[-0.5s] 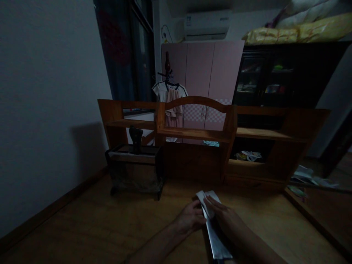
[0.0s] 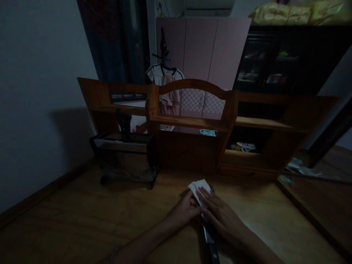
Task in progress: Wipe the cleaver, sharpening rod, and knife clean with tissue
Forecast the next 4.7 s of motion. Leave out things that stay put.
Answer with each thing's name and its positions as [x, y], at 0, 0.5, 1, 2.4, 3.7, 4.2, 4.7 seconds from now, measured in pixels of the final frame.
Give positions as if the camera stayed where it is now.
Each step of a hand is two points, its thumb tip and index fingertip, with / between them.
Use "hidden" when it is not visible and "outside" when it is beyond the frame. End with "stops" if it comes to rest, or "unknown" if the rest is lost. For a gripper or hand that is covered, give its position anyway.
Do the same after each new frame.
white tissue: [199, 190] [201, 185] [212, 184] [209, 181] hidden [211, 188] [210, 187]
steel cleaver with black handle: [210, 236] [211, 235] [212, 233] [203, 204] [210, 234] [211, 232] [206, 226]
left hand: [205, 209]/[202, 195] [206, 216]/[202, 198] [207, 216]/[202, 197] [205, 205]/[202, 195] [208, 214]/[202, 197] [208, 215]/[202, 198] [204, 207]/[199, 193]
right hand: [205, 212]/[200, 191] [209, 204]/[204, 186] [212, 199]/[209, 183] [208, 190]/[204, 180] unknown

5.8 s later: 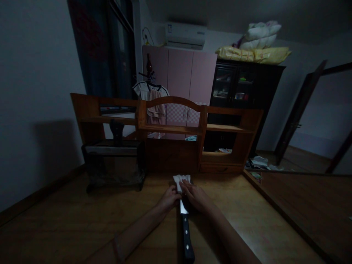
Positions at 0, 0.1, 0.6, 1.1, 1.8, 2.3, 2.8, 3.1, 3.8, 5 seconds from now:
white tissue: [181, 182] [185, 181] [177, 183] [186, 182] [190, 182] [191, 181] [196, 181] [179, 184] [183, 185] [178, 188]
right hand: [183, 187]/[179, 183] [185, 186]/[182, 182] [181, 189]/[176, 184] [187, 185]/[183, 182] [190, 182]/[189, 184] [191, 182]/[189, 185] [195, 182]/[194, 185] [183, 189]/[179, 187] [185, 188]/[184, 189] [179, 192]/[175, 189]

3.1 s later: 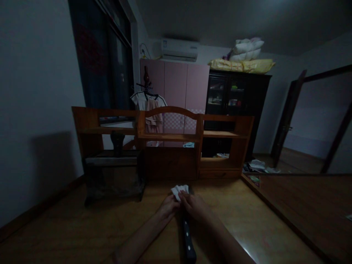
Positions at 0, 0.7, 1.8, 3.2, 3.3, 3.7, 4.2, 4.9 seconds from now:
white tissue: [179, 191] [183, 193] [179, 196] [180, 196] [186, 195] [185, 195] [192, 196] [192, 197]
left hand: [185, 206]/[185, 196] [175, 190]/[180, 192] [177, 190]/[181, 190] [177, 191]/[181, 192] [177, 192]/[180, 193] stops
right hand: [184, 196]/[180, 195] [186, 196]/[185, 196] [181, 200]/[176, 197] [184, 199]/[183, 202] [188, 196]/[189, 203] [188, 196]/[190, 204] [195, 196]/[197, 202] [195, 195]/[198, 202]

